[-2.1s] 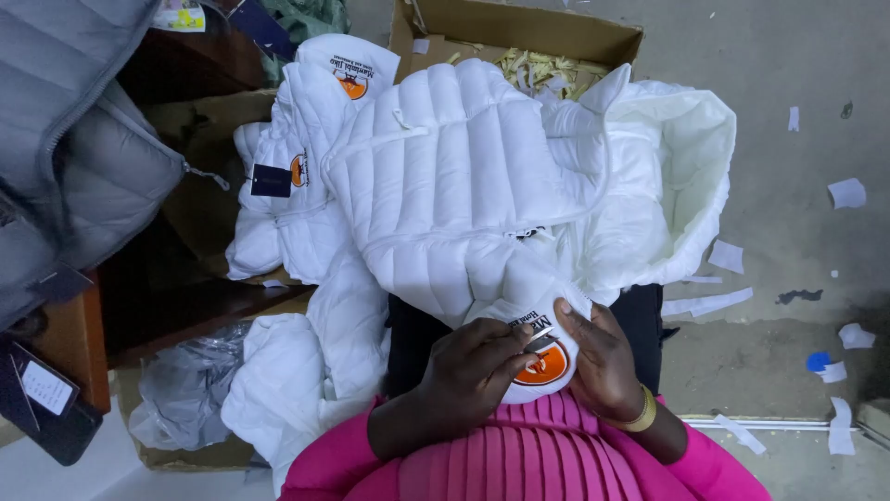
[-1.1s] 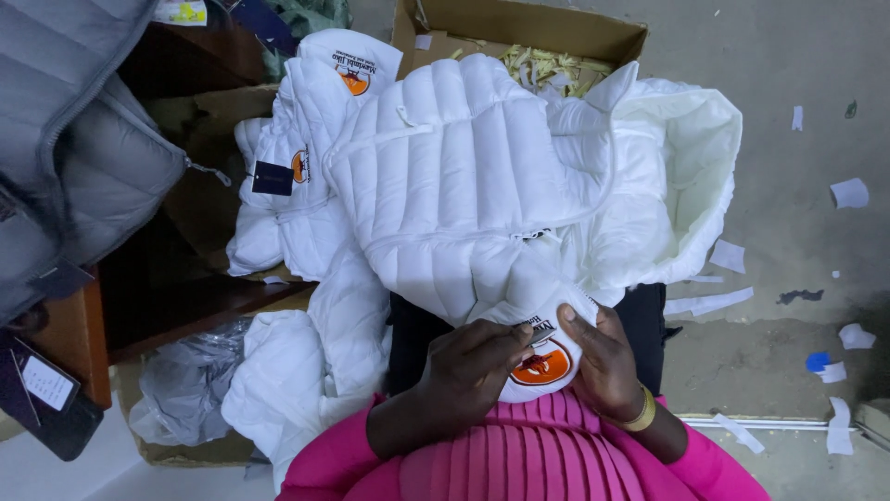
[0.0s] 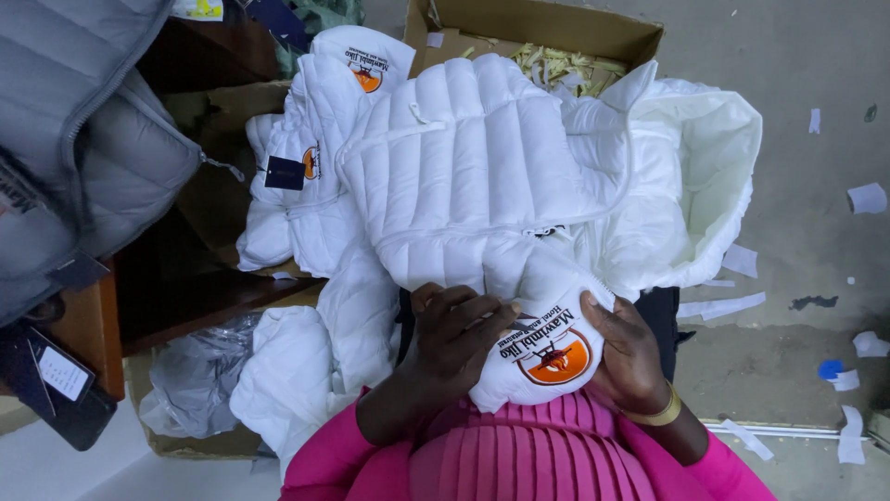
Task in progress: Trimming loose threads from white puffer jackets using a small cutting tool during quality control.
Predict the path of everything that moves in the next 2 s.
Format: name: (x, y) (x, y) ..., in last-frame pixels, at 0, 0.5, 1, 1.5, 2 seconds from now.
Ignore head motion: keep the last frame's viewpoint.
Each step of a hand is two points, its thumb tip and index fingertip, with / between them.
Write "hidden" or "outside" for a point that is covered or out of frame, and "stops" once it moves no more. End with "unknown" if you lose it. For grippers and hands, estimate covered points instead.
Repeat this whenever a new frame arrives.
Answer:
right hand: (590, 294)/(553, 290) (587, 292)/(548, 289) (586, 292)/(550, 291) (581, 300)/(549, 296) (576, 308)/(550, 299)

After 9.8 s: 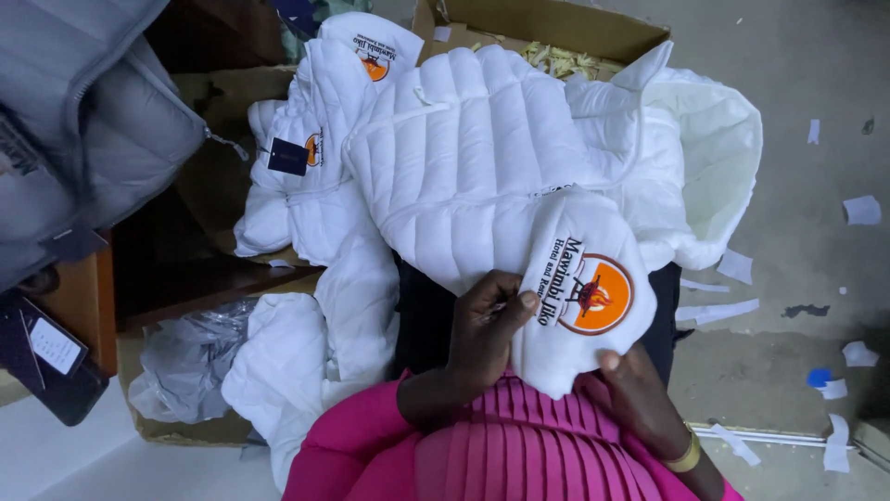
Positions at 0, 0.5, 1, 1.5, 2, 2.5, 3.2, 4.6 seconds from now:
white puffer jacket with hood: (531, 184) (537, 193) stops
small thread snips: (498, 308) (489, 344) (535, 375) (503, 303) (545, 331) (545, 328) (549, 322) (530, 342)
left hand: (533, 299)/(530, 306) (514, 308)/(519, 289) (551, 356)/(593, 329) (524, 331)/(514, 263) (542, 340)/(547, 298) (537, 330)/(552, 302) (540, 329)/(546, 296) (531, 355)/(524, 331)
right hand: (603, 357)/(575, 308) (623, 331)/(615, 317) (597, 332)/(589, 270) (595, 331)/(595, 297) (583, 352)/(594, 320) (586, 348)/(593, 320) (589, 340)/(593, 307) (562, 340)/(554, 318)

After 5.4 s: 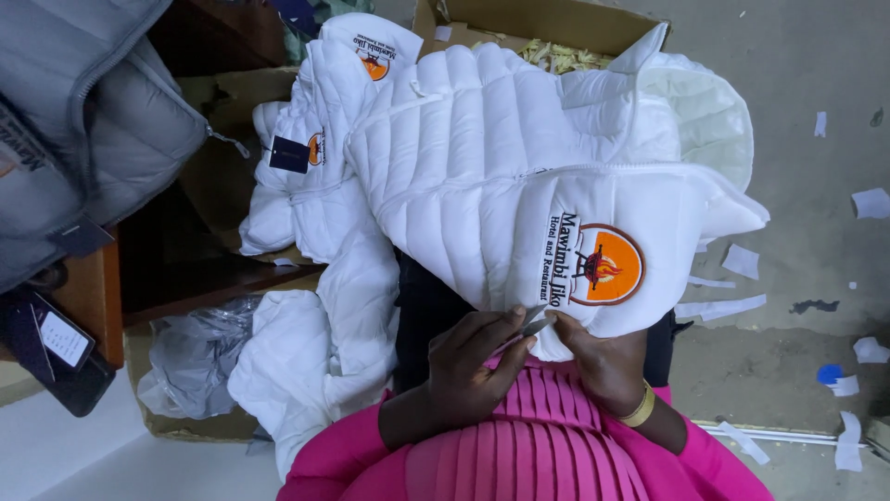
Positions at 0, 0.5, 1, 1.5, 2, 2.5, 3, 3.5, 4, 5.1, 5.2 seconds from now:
small thread snips: (527, 326) (529, 322) (529, 318) (528, 316) (525, 318) (514, 286) (493, 297) (511, 252) (560, 270) (560, 281) (563, 279)
left hand: (528, 336)/(520, 313) (533, 336)/(521, 311) (528, 333)/(518, 314) (526, 330)/(519, 315) (523, 330)/(517, 301) (501, 300)/(519, 270) (500, 310)/(518, 279) (524, 276)/(519, 216) (556, 295)/(558, 253) (551, 290)/(565, 274) (547, 288)/(559, 266)
right hand: (555, 313)/(557, 284) (554, 314)/(560, 284) (552, 321)/(553, 296) (565, 331)/(549, 311) (550, 345)/(550, 292) (558, 341)/(559, 281) (555, 352)/(552, 276) (592, 324)/(559, 276) (603, 271)/(587, 238) (570, 322)/(600, 293) (569, 327)/(600, 294)

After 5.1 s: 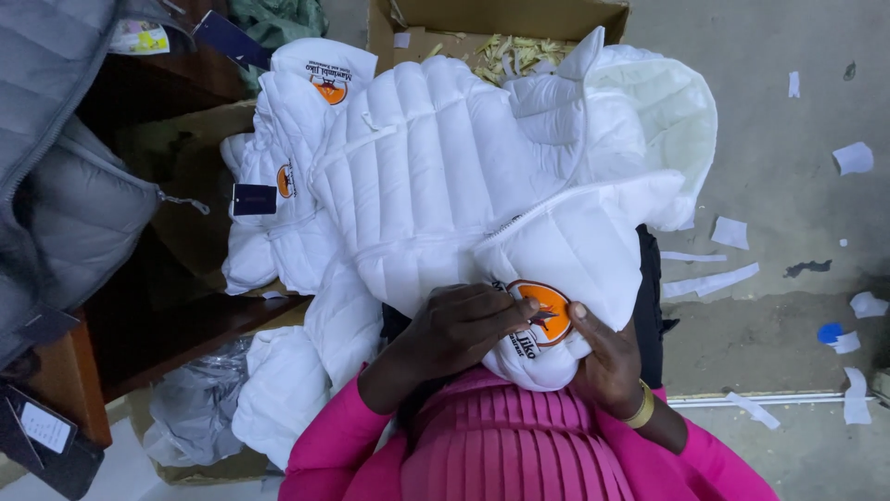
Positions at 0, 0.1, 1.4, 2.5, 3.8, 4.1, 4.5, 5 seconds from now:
small thread snips: (531, 313) (533, 311) (488, 220) (492, 259) (487, 272) (435, 292) (513, 256) (506, 263)
white embroidery backing paper: hidden hidden hidden (601, 267) (548, 273) (529, 295) (544, 278) (541, 277)
left hand: (524, 321)/(535, 307) (520, 320)/(527, 300) (473, 231)/(474, 236) (501, 264)/(504, 246) (510, 276)/(499, 270) (475, 312)/(451, 317) (511, 296)/(501, 270) (501, 294)/(499, 271)
right hand: (553, 342)/(578, 312) (553, 345)/(578, 312) (555, 347)/(552, 289) (685, 307)/(708, 243) (524, 298)/(528, 268) (536, 256)/(539, 243) (564, 265)/(534, 264) (564, 267)/(532, 264)

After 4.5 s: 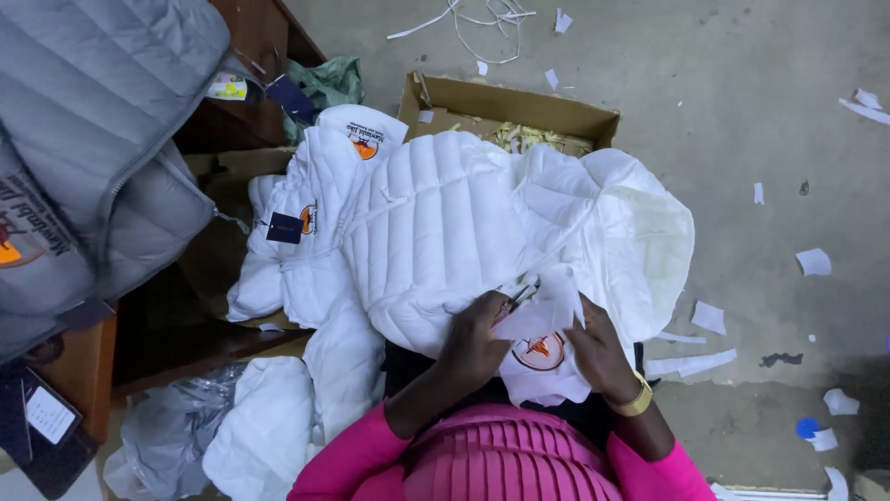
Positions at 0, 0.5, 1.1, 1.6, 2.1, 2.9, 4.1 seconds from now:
white puffer jacket with hood: (512, 253) (512, 252) (514, 251) (509, 255) (501, 245) (509, 242) (523, 304)
small thread snips: (519, 296) (512, 303) (508, 326) (412, 292) (473, 299) (559, 309) hidden
white embroidery backing paper: (545, 317) (543, 317) (540, 327) (541, 333) (574, 335) (580, 355) (482, 140)
left hand: (514, 331)/(508, 307) (505, 330)/(505, 310) (504, 323)/(505, 317) (438, 283)/(446, 289) (527, 337)/(521, 324) (575, 335)/(558, 316) (484, 135)/(469, 156)
right hand: (565, 304)/(538, 304) (564, 307)/(535, 304) (527, 327)/(527, 304) (563, 299)/(552, 302) (593, 334)/(616, 308) (600, 369)/(605, 356) (537, 314)/(530, 311)

